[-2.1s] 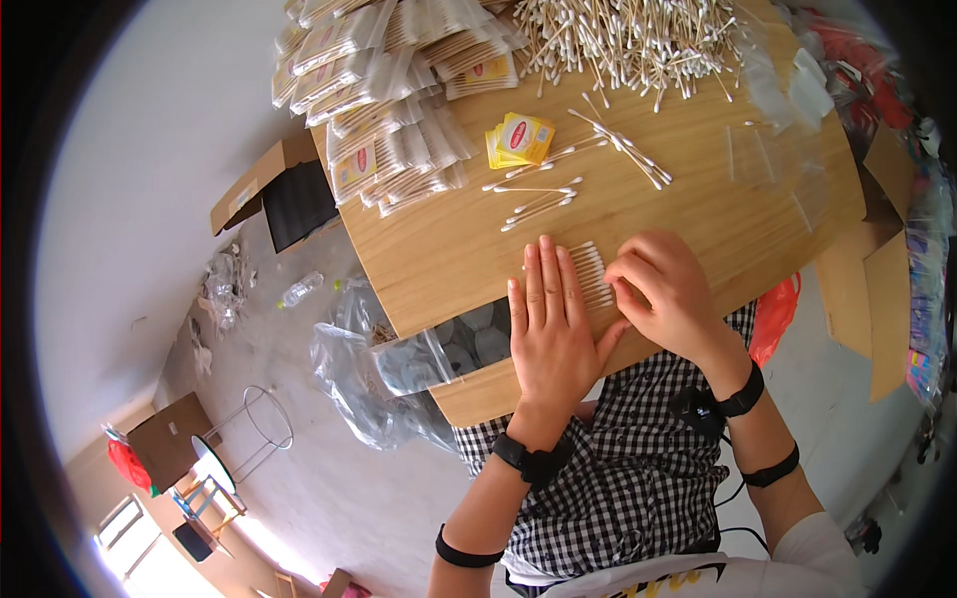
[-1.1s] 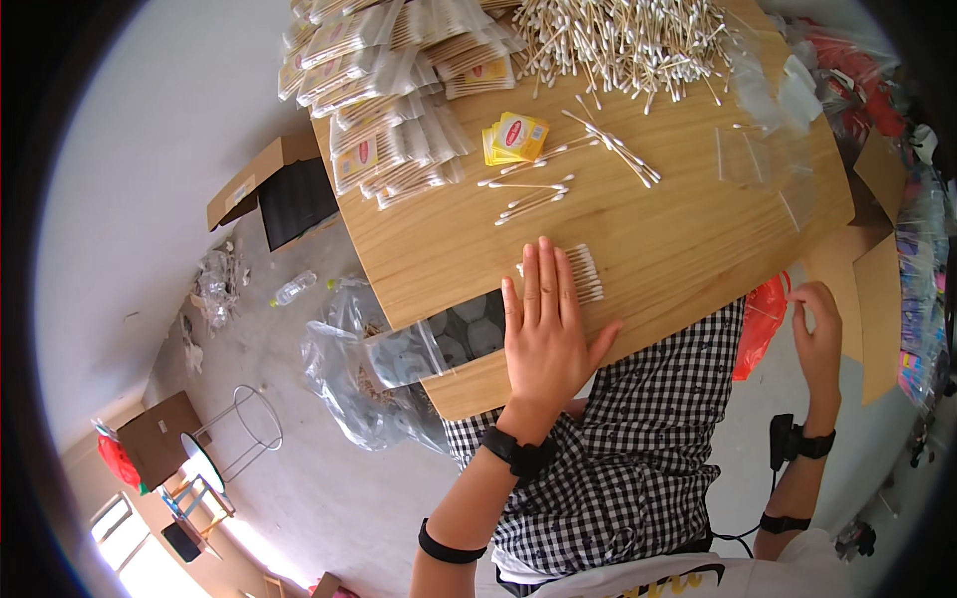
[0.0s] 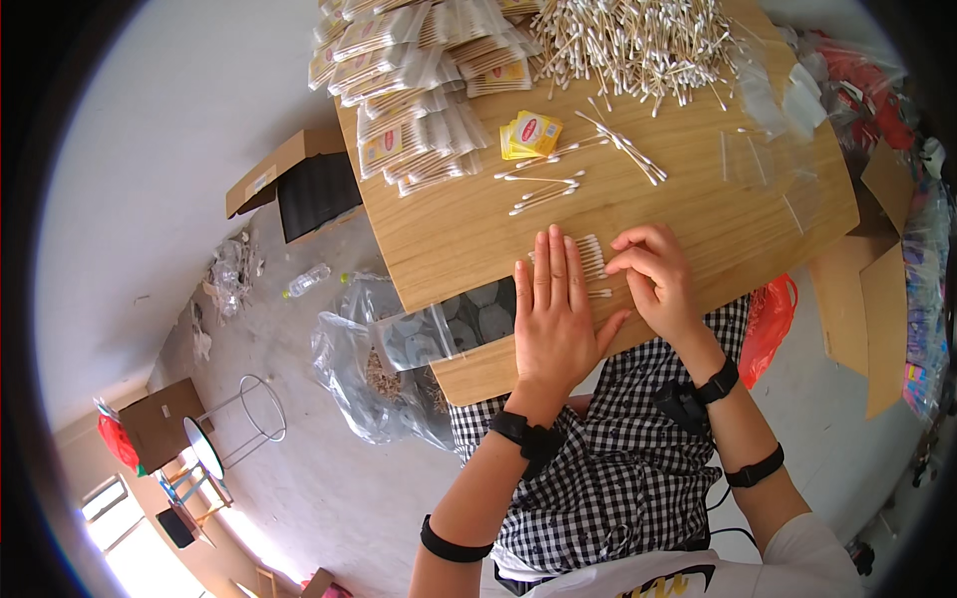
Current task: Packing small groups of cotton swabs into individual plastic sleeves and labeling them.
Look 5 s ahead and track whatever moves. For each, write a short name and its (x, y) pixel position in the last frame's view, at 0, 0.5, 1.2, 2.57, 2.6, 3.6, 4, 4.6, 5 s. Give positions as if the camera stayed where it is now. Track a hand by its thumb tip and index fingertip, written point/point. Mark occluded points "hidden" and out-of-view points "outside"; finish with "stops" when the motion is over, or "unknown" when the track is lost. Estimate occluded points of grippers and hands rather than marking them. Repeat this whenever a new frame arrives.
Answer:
first bunch of cotton swabs: hidden hidden hidden (577, 275) (578, 277) (571, 293) (570, 293) (568, 293) (559, 299)
right hand: (629, 266)/(616, 272) (631, 264)/(612, 264) (627, 258)/(610, 250) (599, 230)/(579, 213) (601, 232)/(581, 216) (604, 236)/(578, 208) (601, 270)/(578, 242) (609, 273)/(598, 235) (606, 273)/(592, 232)

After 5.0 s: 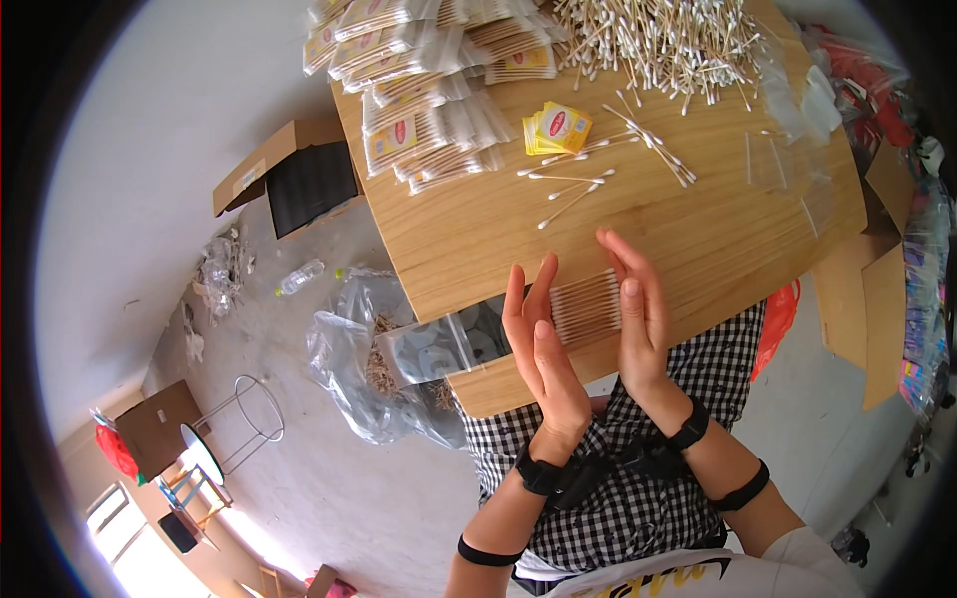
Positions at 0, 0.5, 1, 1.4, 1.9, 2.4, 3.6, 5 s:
first bunch of cotton swabs: (586, 308) (576, 323) (578, 318) (555, 316) (519, 315) hidden (453, 334) (468, 330)
yellow label card: (564, 126) (564, 126) (564, 126) (564, 126) (564, 126) (564, 126) (564, 126) (613, 85)
clear plastic sleeve: (428, 350) (428, 350) (428, 350) (428, 350) (428, 350) (429, 347) (434, 343) (451, 336)
left hand: (549, 321)/(520, 265) (543, 349)/(506, 290) (500, 351)/(479, 288) (477, 364)/(458, 301) (455, 334)/(418, 296) (475, 359)/(452, 307) (489, 354)/(456, 299) (445, 296)/(441, 289)
right hand: (635, 281)/(618, 235) (572, 269)/(570, 215) (571, 275)/(555, 222) (549, 270)/(523, 222) (519, 267)/(484, 221) unknown

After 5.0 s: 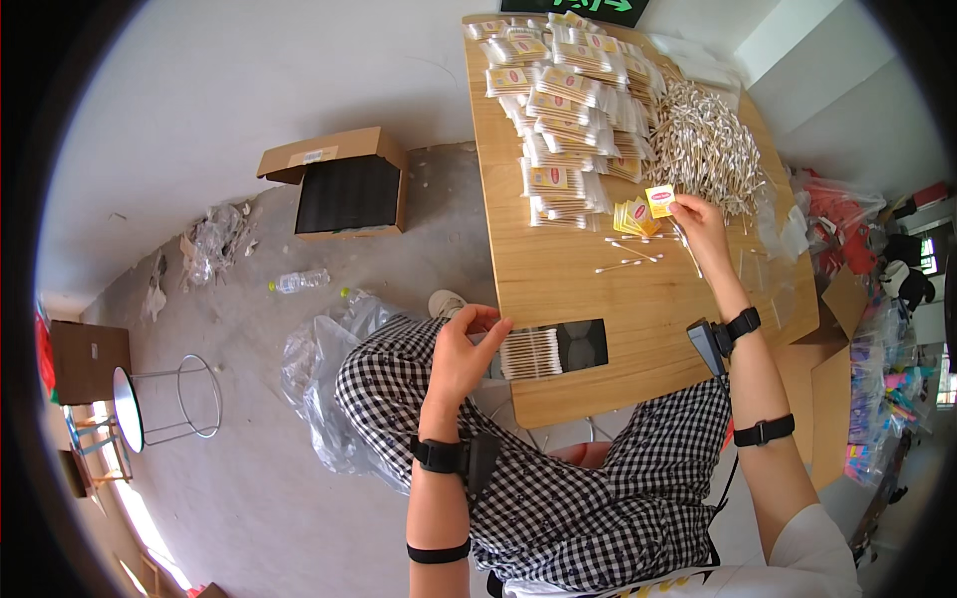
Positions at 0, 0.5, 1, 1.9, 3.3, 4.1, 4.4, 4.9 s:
yellow label card: (661, 200) (581, 342) (597, 343) (562, 340) (534, 353) stops
left hand: (507, 322)/(496, 319) (517, 342)/(499, 340) (523, 345)/(500, 338) (521, 344)/(504, 342) (521, 355)/(501, 348) (491, 318)/(484, 345) stops
right hand: (667, 205)/(665, 205) (589, 330)/(590, 323) (601, 344)/(593, 334) (571, 331)/(579, 337) (592, 329)/(576, 304) (573, 333)/(556, 294) (594, 332)/(570, 299) (600, 334)/(569, 314)

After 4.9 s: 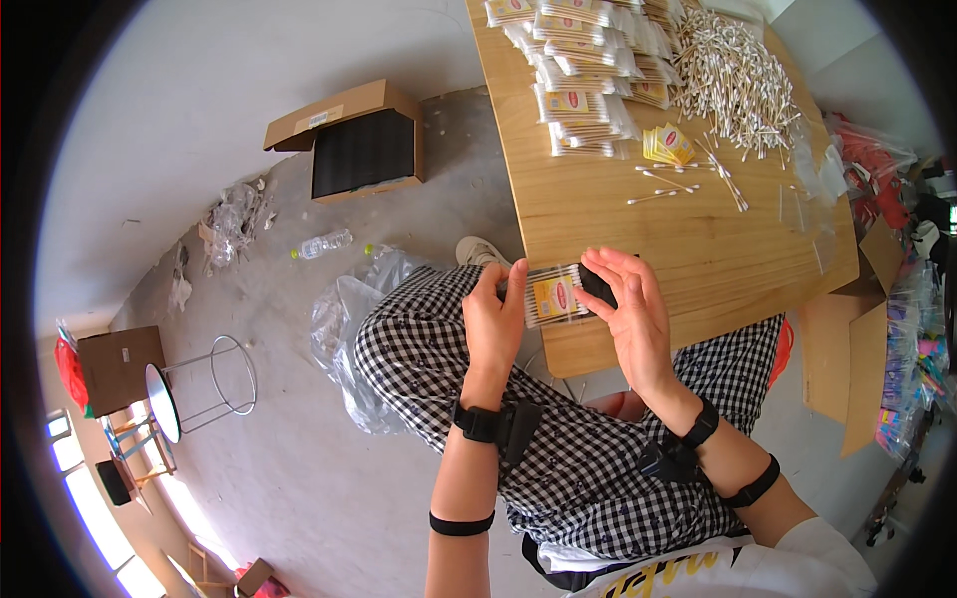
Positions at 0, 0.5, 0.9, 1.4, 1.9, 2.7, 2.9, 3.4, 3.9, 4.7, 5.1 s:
second bunch of cotton swabs: hidden hidden hidden (649, 188) (649, 234) (659, 231) (662, 232) (662, 242) (679, 242) (669, 255) (659, 241)
left hand: (521, 261)/(512, 286) (512, 260)/(507, 285) (570, 281)/(558, 254) (636, 242)/(618, 195) (638, 243)/(638, 221) (639, 243)/(640, 221) (644, 246)/(646, 227) (653, 254)/(657, 211) (655, 256)/(664, 236) (687, 300)/(667, 233) (690, 282)/(659, 213)
right hand: (635, 276)/(599, 254) (629, 271)/(596, 240) (666, 218)/(674, 178) (657, 203)/(673, 179) (681, 185)/(685, 150) (696, 169)/(704, 135) (703, 180)/(715, 156) (677, 231)/(676, 224) (707, 247)/(707, 236) (724, 243)/(724, 234) (722, 244)/(721, 234)

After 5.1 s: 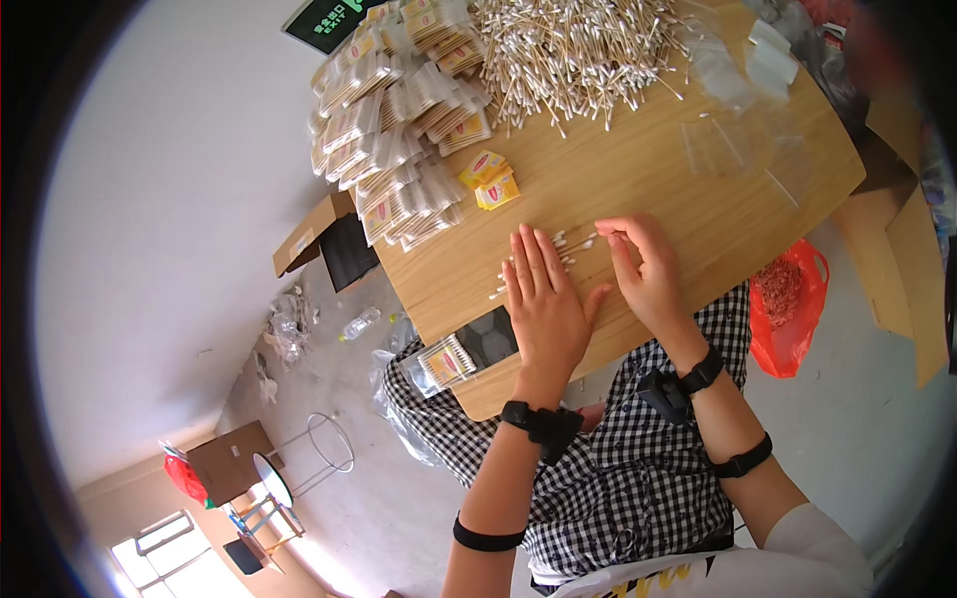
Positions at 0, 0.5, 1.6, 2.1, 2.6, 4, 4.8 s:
second bunch of cotton swabs: (550, 260) (564, 294) (563, 304) (564, 306) (557, 309) (570, 296) (565, 298)
left hand: (607, 283)/(537, 234) (620, 319)/(545, 266) (578, 356)/(500, 317) (595, 349)/(544, 303) unknown
right hand: (614, 235)/(606, 226) (613, 235)/(604, 227) (617, 234)/(607, 224) (577, 276)/(564, 267) (561, 281)/(563, 278) (621, 256)/(607, 222) (579, 311)/(582, 237)

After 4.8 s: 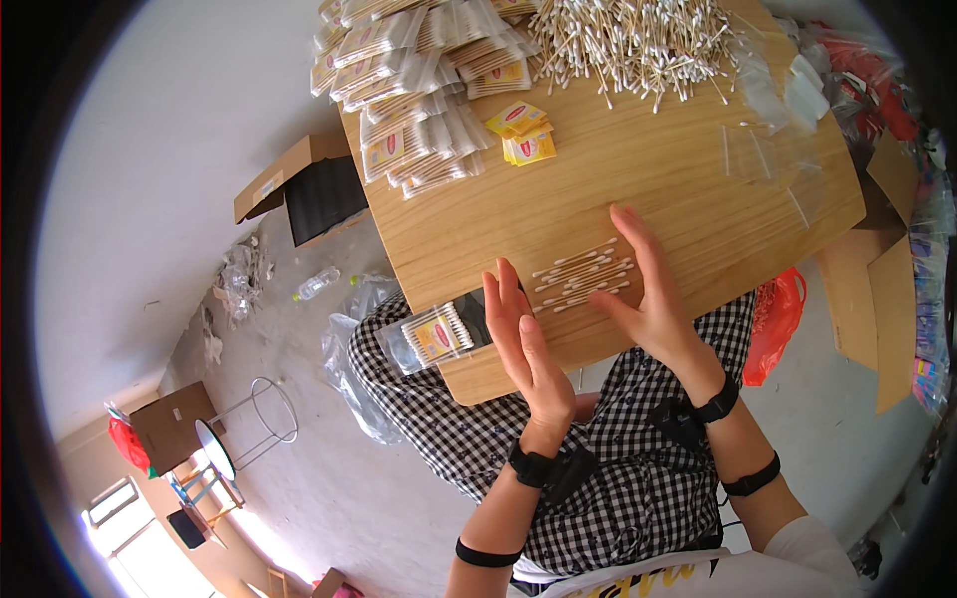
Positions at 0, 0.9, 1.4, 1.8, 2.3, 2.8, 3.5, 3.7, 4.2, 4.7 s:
single cotton swab: hidden hidden hidden hidden (573, 256) (654, 256) hidden hidden hidden hidden
left hand: (522, 316)/(483, 273) (530, 299)/(488, 258) (514, 286)/(481, 241) (626, 323)/(565, 256) (643, 345)/(590, 282) (641, 340)/(583, 272) (626, 313)/(565, 248) unknown
right hand: (593, 294)/(615, 216) (640, 252)/(627, 203) (644, 235)/(616, 192) (634, 238)/(632, 205) (591, 261)/(584, 248) (677, 258)/(674, 245) (644, 267)/(635, 268) (631, 273)/(628, 284) (637, 265)/(628, 275) (636, 263)/(623, 269)

